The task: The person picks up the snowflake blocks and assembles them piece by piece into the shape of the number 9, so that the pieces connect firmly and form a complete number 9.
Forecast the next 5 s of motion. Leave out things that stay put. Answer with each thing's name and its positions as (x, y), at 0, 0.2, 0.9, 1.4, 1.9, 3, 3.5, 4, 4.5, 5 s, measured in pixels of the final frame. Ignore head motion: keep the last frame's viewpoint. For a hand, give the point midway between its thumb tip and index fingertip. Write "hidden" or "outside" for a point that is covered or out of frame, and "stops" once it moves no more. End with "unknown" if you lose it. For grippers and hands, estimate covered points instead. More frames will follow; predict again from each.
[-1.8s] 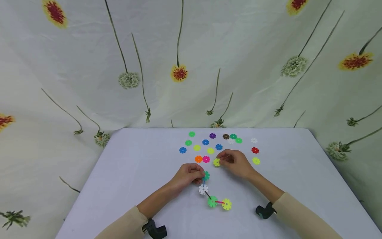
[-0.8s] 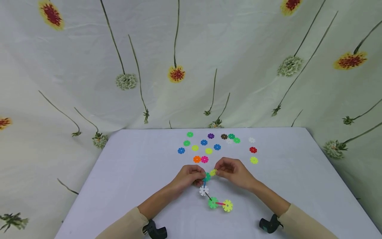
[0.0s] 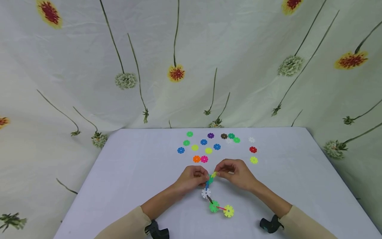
yellow snowflake block: (254, 160) (254, 160) (254, 160) (254, 161) (254, 159) (233, 167) (221, 172) (217, 173) (218, 175) (215, 172)
right hand: (208, 173) (206, 174) (219, 167) (242, 162) (247, 160) (226, 165) (215, 168) (210, 170) (211, 171) (209, 167)

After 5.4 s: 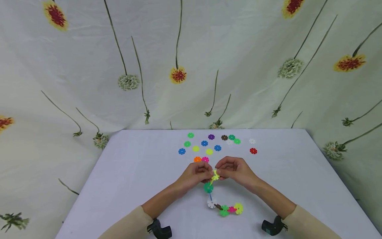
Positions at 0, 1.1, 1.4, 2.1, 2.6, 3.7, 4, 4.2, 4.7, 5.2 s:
red snowflake block: (254, 151) (254, 151) (254, 151) (254, 150) (250, 152) (228, 171) (222, 173) (218, 175) (216, 176) (216, 179)
right hand: (209, 169) (233, 158) (242, 152) (246, 148) (245, 150) (222, 169) (216, 172) (213, 174) (209, 176) (209, 180)

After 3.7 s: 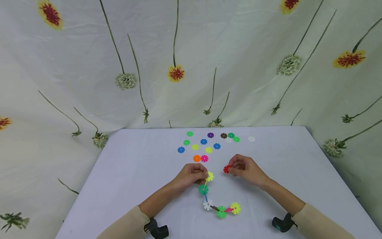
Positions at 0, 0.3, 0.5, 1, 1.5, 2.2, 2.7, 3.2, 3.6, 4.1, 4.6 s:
red snowflake block: (227, 169) (220, 171) (216, 174) (215, 175) (214, 178) (215, 176) (213, 175) (214, 176) (211, 175) (209, 174) (212, 175)
white snowflake block: (251, 139) (251, 139) (251, 139) (251, 139) (251, 139) (251, 139) (251, 139) (251, 139) (251, 138) (249, 138) (244, 143)
right hand: (221, 168) (215, 171) (212, 173) (208, 175) (208, 178) (212, 173) (231, 158) (245, 143) (245, 138) (243, 137) (238, 142)

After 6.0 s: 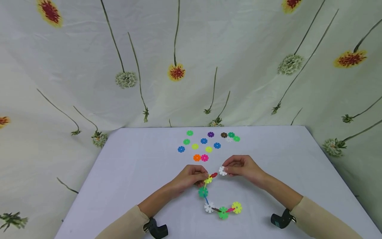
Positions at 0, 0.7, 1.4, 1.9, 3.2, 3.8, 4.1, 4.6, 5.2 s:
multicolored snowflake block chain: (209, 207) (209, 209) (214, 211) (218, 216) (210, 216) (208, 216) (210, 215) (212, 215) (214, 216)
yellow snowflake block: (205, 186) (205, 187) (207, 192) (208, 197) (200, 197) (198, 197) (200, 197) (202, 197) (204, 197)
yellow snowflake block: (208, 179) (208, 181) (207, 184) (207, 189) (199, 189) (197, 189) (199, 190) (201, 189) (202, 190)
red snowflake block: (214, 175) (213, 177) (212, 178) (211, 183) (202, 182) (200, 182) (202, 182) (204, 182) (206, 182)
white snowflake block: (223, 171) (218, 173) (217, 174) (216, 177) (207, 177) (205, 177) (207, 177) (210, 177) (211, 177)
light green snowflake block: (237, 139) (237, 139) (237, 139) (237, 139) (237, 137) (235, 139) (233, 143) (230, 154) (223, 168)
right hand: (216, 167) (211, 170) (210, 169) (209, 171) (230, 137) (230, 138) (228, 141) (225, 152) (218, 167)

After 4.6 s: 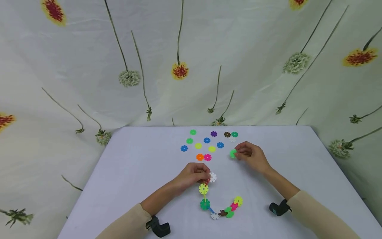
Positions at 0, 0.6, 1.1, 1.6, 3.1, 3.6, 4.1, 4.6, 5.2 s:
light green snowflake block: (233, 154) (226, 168) (223, 175) (221, 175) (214, 173) stops
white snowflake block: (232, 139) (232, 139) (232, 139) (232, 139) (232, 139) (232, 139) (231, 138) (232, 138) (232, 149)
right hand: (228, 152) (221, 167) (218, 174) (214, 175) (220, 159) (229, 142) (224, 138) (225, 139) (226, 148)

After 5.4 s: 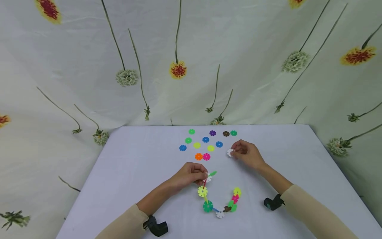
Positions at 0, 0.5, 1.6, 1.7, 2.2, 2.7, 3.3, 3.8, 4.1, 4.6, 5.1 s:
multicolored snowflake block chain: (220, 214) (220, 214) (220, 217) (222, 218) (224, 218) (225, 221) (218, 220) stops
yellow snowflake block: (206, 199) (207, 199) (207, 202) (208, 203) (211, 206) (211, 211) (202, 210) stops
yellow snowflake block: (202, 191) (203, 191) (204, 194) (204, 195) (207, 198) (206, 203) (198, 203) stops
red snowflake block: (205, 183) (205, 184) (206, 187) (207, 188) (209, 190) (208, 195) (198, 195) stops
white snowflake block: (208, 178) (208, 178) (210, 181) (210, 182) (211, 184) (209, 187) (200, 187) stops
light green snowflake block: (213, 173) (213, 174) (214, 177) (215, 178) (215, 179) (215, 182) (205, 183) stops
white snowflake block: (230, 153) (226, 162) (221, 174) (220, 175) (221, 175) (221, 178) (211, 178) stops
teal green snowflake block: (233, 133) (233, 133) (233, 133) (233, 133) (233, 133) (233, 133) (233, 133) (233, 133) (234, 133) (233, 134) (234, 142)
left hand: (200, 176) (201, 175) (202, 178) (203, 178) (205, 179) (211, 176) (202, 175) stops
right hand: (224, 151) (220, 159) (213, 170) (213, 171) (213, 172) (212, 174) (225, 151) (229, 137) (227, 132) (227, 132) (228, 140)

